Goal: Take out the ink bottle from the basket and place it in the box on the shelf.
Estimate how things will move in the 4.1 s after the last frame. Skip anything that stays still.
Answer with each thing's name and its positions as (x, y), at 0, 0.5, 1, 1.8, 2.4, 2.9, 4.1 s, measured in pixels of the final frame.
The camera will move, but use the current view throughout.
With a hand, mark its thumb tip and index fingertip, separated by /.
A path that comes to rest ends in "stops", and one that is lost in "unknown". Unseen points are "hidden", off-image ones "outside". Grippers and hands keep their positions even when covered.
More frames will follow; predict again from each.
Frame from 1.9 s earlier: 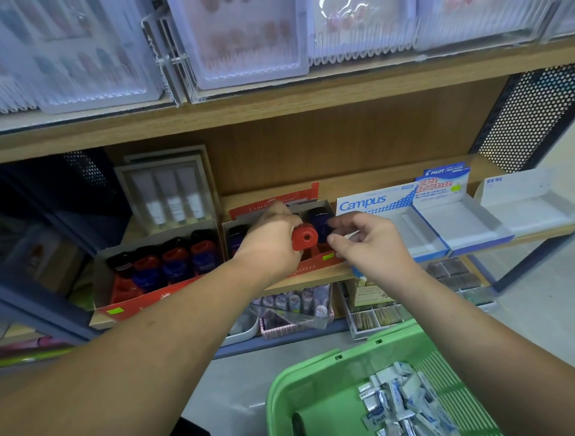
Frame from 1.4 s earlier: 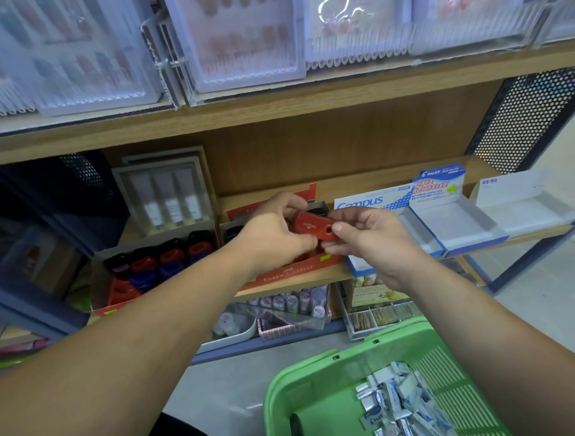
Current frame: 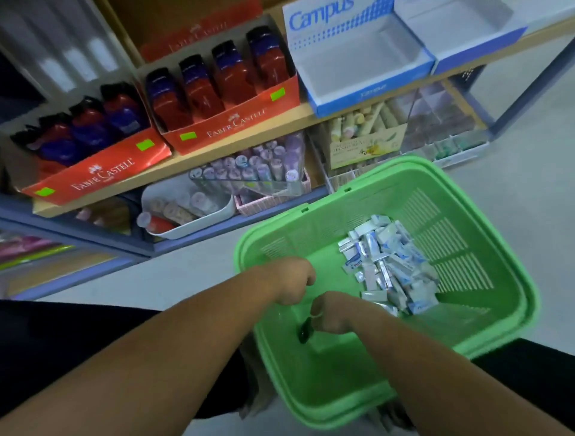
black ink bottle: hidden hidden (265, 231) outside outside (26, 152) (11, 164)
black ink bottle: (305, 331) (316, 339) (287, 260) outside outside outside outside
left hand: (297, 287)/(309, 281) (292, 300)/(291, 294) (278, 237)/(264, 235) outside outside (21, 162)/(21, 135) outside/(3, 156)
right hand: (311, 324)/(316, 316) (319, 344)/(322, 342) (283, 258)/(286, 246) (40, 163)/(44, 148) (54, 168)/(47, 134) (54, 170)/(52, 141) (16, 163)/(11, 153)

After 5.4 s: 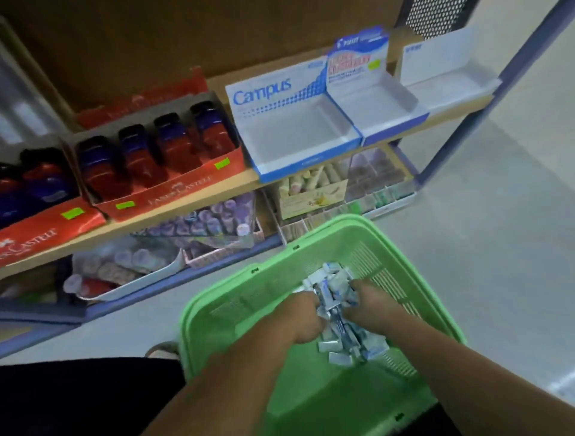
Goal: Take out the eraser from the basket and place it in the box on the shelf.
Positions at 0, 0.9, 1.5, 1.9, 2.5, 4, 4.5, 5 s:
blue and white Campus eraser: hidden hidden (324, 290) (320, 287) (322, 254) (324, 124) (334, 127) (336, 113)
blue and white Campus eraser: hidden hidden (332, 305) (322, 308) (300, 279) (306, 150) (314, 151) (309, 142)
blue and white Campus eraser: hidden hidden hidden (342, 292) (351, 238) (363, 103) (372, 113) (358, 96)
left hand: (324, 322)/(319, 319) (335, 299)/(330, 289) (331, 294)/(327, 291) (319, 296)/(321, 291) (313, 252)/(314, 259) (317, 123)/(314, 117) (324, 129)/(323, 123) (323, 111)/(322, 103)
right hand: (344, 310)/(351, 289) (337, 299)/(334, 276) (334, 292)/(336, 285) (341, 286)/(338, 289) (347, 241)/(339, 227) (373, 107)/(374, 107) (382, 116)/(383, 112) (361, 108)/(354, 105)

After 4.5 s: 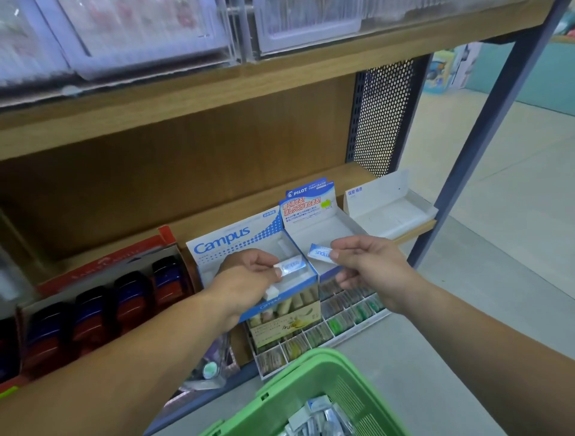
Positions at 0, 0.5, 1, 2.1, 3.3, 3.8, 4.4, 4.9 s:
blue and white Campus eraser: (290, 265) (288, 257) (279, 255) (297, 264) (292, 274) (294, 281) stops
blue and white Campus eraser: (271, 292) (262, 289) (248, 278) (261, 287) (265, 288) (263, 290) (253, 294) (257, 295)
blue and white Campus eraser: (323, 253) (308, 240) (302, 232) (309, 238) (303, 245) (305, 250) (302, 252) (303, 255)
left hand: (280, 270)/(279, 264) (273, 259)/(273, 251) (244, 261)/(260, 252) (258, 281)/(264, 273) (251, 285)/(264, 284) (275, 306)/(266, 275) (252, 267)/(251, 266) (273, 286)/(263, 286)
right hand: (331, 257)/(332, 251) (309, 253)/(305, 247) (293, 252)/(292, 242) (309, 249)/(303, 245) (300, 257)/(300, 253) (304, 261)/(305, 258) (305, 260)/(304, 255) (304, 266)/(309, 261)

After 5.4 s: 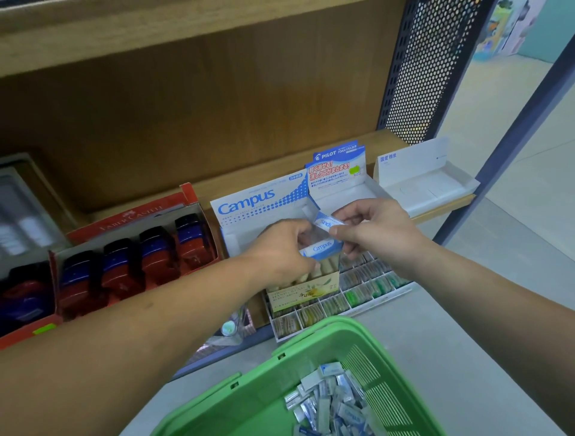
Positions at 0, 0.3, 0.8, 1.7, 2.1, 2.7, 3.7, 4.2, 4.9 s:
blue and white Campus eraser: (328, 223) (290, 223) (265, 265) (253, 269) (253, 269) (253, 269) (253, 269) (253, 269) hidden
blue and white Campus eraser: hidden hidden hidden hidden hidden hidden (324, 393) (302, 327) (291, 245)
white and pale green eraser: hidden hidden hidden hidden hidden hidden (306, 377) (295, 304) (321, 241)
left hand: (319, 266)/(319, 238) (288, 230)/(271, 210) (269, 269)/(272, 248) (306, 363)/(306, 364) outside/(298, 409) (328, 423)/(312, 412) (308, 395)/(309, 399) (292, 321)/(289, 320) (297, 274)/(292, 253)
right hand: (333, 232)/(334, 226) (300, 234)/(298, 226) (297, 275)/(293, 253) (326, 351)/(324, 331) outside/(343, 407) (337, 418)/(334, 409) (317, 382)/(315, 373) (310, 312)/(302, 307) (318, 235)/(313, 233)

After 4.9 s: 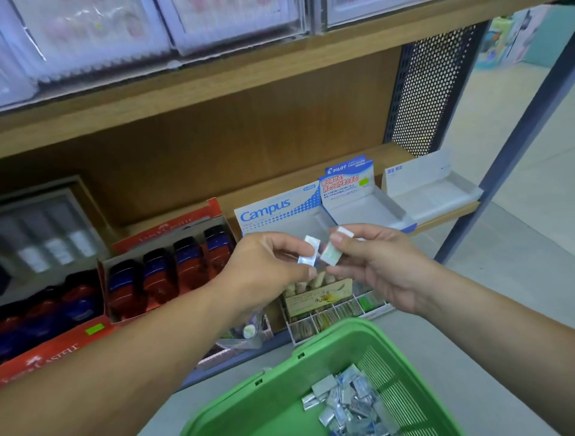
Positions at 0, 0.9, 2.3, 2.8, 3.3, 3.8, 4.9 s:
blue and white Campus eraser: (309, 251) (332, 239) hidden hidden hidden hidden (315, 248)
white and pale green eraser: (336, 246) (372, 219) (423, 191) (428, 212) (418, 218) stops
left hand: (315, 277)/(311, 258) (329, 240)/(322, 236) (414, 201)/(424, 189) (423, 209)/(423, 207) (410, 216)/(412, 215) (403, 202)/(408, 197) outside
right hand: (333, 241)/(328, 240) (370, 220)/(372, 211) (451, 215)/(452, 204) (437, 216)/(469, 192) (433, 214)/(462, 194) (420, 230)/(427, 219) outside/(357, 409)

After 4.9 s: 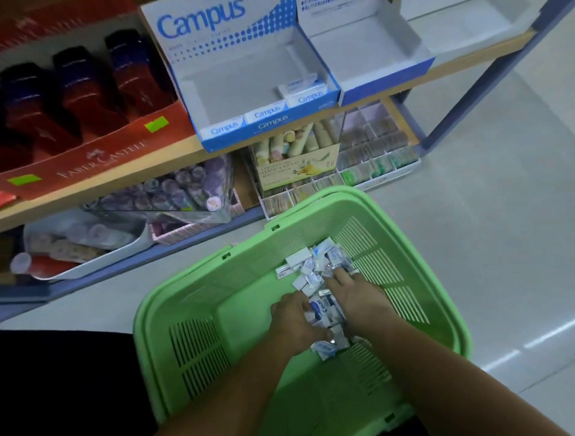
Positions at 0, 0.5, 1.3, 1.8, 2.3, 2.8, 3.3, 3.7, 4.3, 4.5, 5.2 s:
blue and white Campus eraser: hidden hidden (333, 250) (320, 50) (265, 57) (265, 98) (262, 108) stops
blue and white Campus eraser: hidden hidden (351, 223) (393, 19) (329, 10) (341, 69) (343, 48) (299, 3) (254, 25) (263, 23) outside
blue and white Pilot eraser: hidden hidden (297, 255) (230, 61) (209, 2) (251, 60) (264, 40) (239, 37) (191, 30) (199, 38) (326, 23)
small bunch of wrapped erasers: hidden hidden (292, 288) (217, 166) hidden hidden hidden (186, 38) outside (125, 7) (270, 1)
left hand: (335, 336)/(311, 311) (322, 313)/(308, 313) (316, 267)/(315, 270) (268, 122)/(297, 110) (268, 47)/(261, 41) (262, 75)/(251, 66) (275, 61)/(257, 58) (214, 57)/(221, 28) (188, 1)/outside (170, 1)/outside (312, 24)/(297, 18)
right hand: (350, 325)/(329, 275) (334, 300)/(328, 284) (351, 265)/(340, 245) (310, 70)/(315, 46) (266, 47)/(277, 48) (321, 69)/(316, 81) (311, 47)/(308, 57) (241, 23)/(249, 40) (198, 40)/(205, 51) (214, 41)/(219, 47) outside/(347, 5)

